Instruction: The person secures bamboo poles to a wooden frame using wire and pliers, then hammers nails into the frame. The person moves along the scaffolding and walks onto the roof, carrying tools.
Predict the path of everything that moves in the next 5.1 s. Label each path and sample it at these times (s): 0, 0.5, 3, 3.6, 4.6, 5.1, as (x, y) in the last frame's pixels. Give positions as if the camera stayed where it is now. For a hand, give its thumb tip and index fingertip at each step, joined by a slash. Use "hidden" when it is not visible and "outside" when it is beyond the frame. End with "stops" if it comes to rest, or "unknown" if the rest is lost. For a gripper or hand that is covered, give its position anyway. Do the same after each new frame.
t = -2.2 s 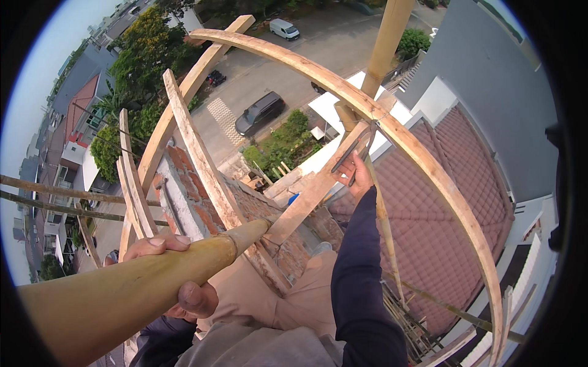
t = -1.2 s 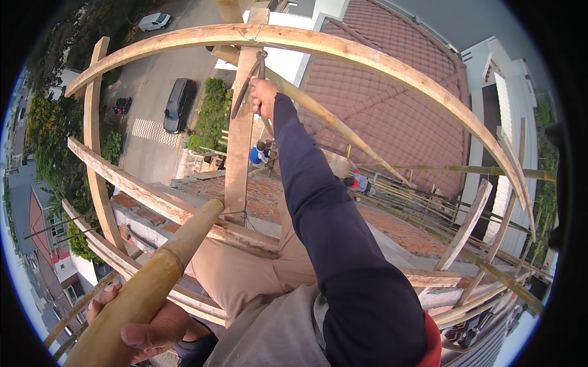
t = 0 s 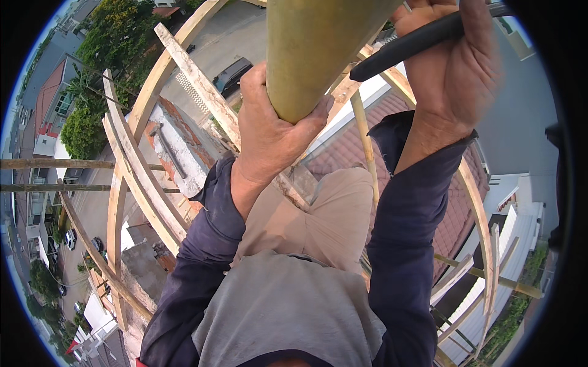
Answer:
left hand: (326, 109)/(279, 66) (342, 111)/(301, 59) (191, 222)/(167, 220) (191, 217)/(169, 217) (186, 219)/(164, 220) (185, 219)/(164, 220)

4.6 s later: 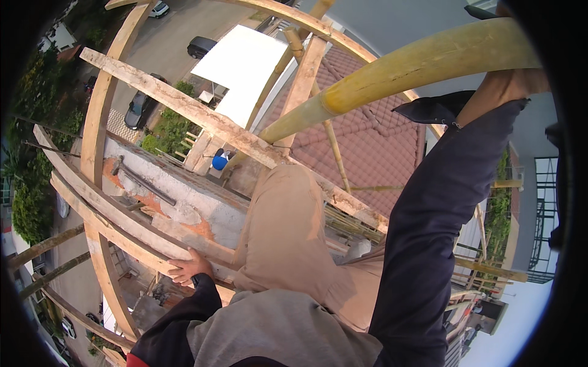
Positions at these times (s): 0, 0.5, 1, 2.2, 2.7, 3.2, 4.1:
metal pincer pliers: hidden hidden hidden (417, 287) (356, 285) (349, 283) hidden
left hand: (190, 249)/(168, 261) (188, 249)/(167, 262) (324, 60)/(289, 12) outside outside outside (378, 19)/(359, 5)

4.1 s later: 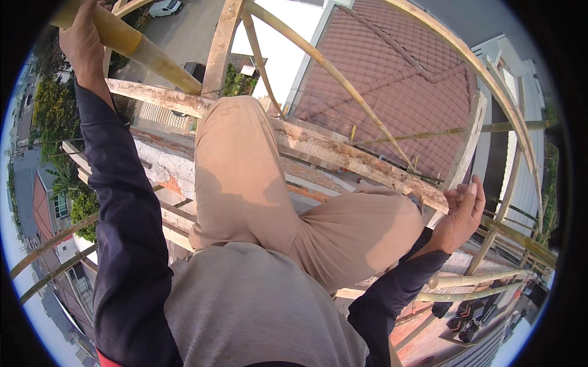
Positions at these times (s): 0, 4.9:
left hand: outside (148, 167)/(151, 173)

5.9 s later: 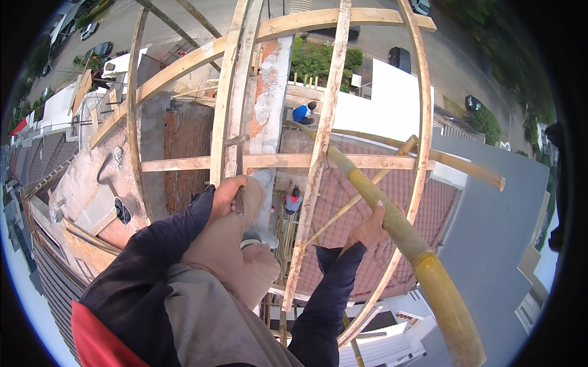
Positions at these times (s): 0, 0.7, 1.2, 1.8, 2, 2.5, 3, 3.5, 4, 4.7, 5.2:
metal hammer: (239, 172) (182, 149) (200, 98) (258, 35) (257, 31) (272, 36) (281, 42) (322, 55) (353, 56) (349, 57) (346, 56)
left hand: (245, 183)/(245, 188) (186, 157)/(183, 164) (222, 88)/(216, 93) (250, 46)/(245, 53) (256, 42)/(250, 46) (272, 43)/(267, 50) (283, 48)/(270, 61) (318, 44)/(307, 56) outside outside outside
right hand: (380, 203)/(396, 204) (373, 211)/(389, 210) (363, 221)/(378, 224) (379, 225)/(369, 234) (383, 224)/(372, 230) (377, 241)/(371, 246) (383, 244)/(370, 247) (326, 53)/(318, 57) (345, 62)/(349, 60) (341, 62)/(347, 58) (340, 63)/(347, 60)

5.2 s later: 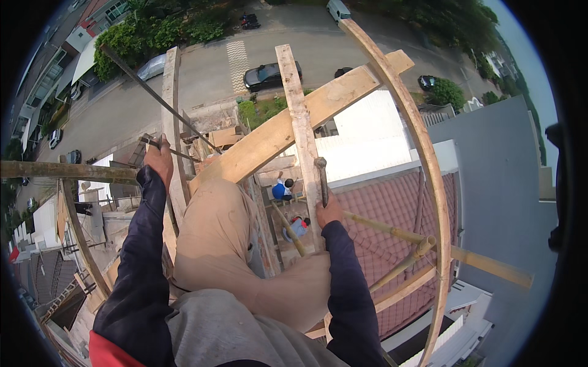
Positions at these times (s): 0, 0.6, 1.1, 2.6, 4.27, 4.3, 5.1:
metal hammer: (323, 185) (305, 169) (304, 164) (351, 147) (400, 117) stops
steel nail: hidden hidden hidden (343, 128) (381, 50) (381, 50) (386, 51)
left hand: (163, 137)/(161, 140) (160, 133)/(159, 134) (211, 174)/(212, 181) (333, 139)/(328, 144) (384, 48)/(384, 55) (383, 48)/(383, 55) (386, 57)/(382, 58)
right hand: (320, 202)/(326, 190) (309, 188)/(315, 170) (308, 183)/(314, 171) (348, 132)/(346, 137) (401, 102)/(397, 116) stops

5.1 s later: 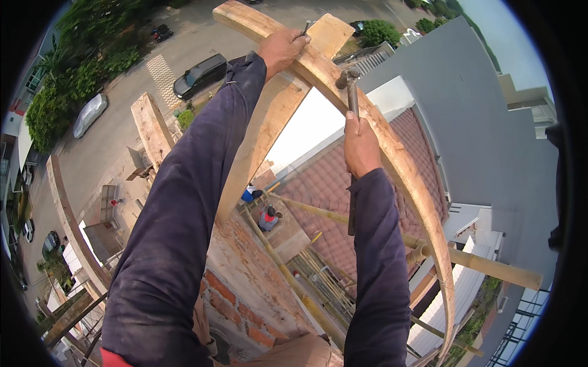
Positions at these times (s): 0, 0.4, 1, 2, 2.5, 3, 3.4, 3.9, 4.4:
metal hammer: (354, 138) (336, 55) (353, 121) (419, 35) (336, 53) (336, 63) (331, 59) (344, 58) (356, 18)
steel nail: (305, 29) (304, 35) (298, 43) stops
left hand: (307, 38)/(301, 41) (309, 42)/(303, 46) (291, 25)/(293, 24) (289, 32)/(288, 32) (289, 30)/(288, 31) (289, 29)/(289, 28) (291, 31)/(289, 29) (291, 27)/(289, 29) (293, 26)/(290, 27)
right hand: (350, 113)/(350, 132) (337, 41)/(342, 64) (352, 101)/(350, 114) (416, 44)/(389, 65) (331, 55)/(348, 74) (334, 60)/(345, 78) (321, 51)/(339, 70) (344, 56)/(348, 85) (372, 24)/(370, 57)

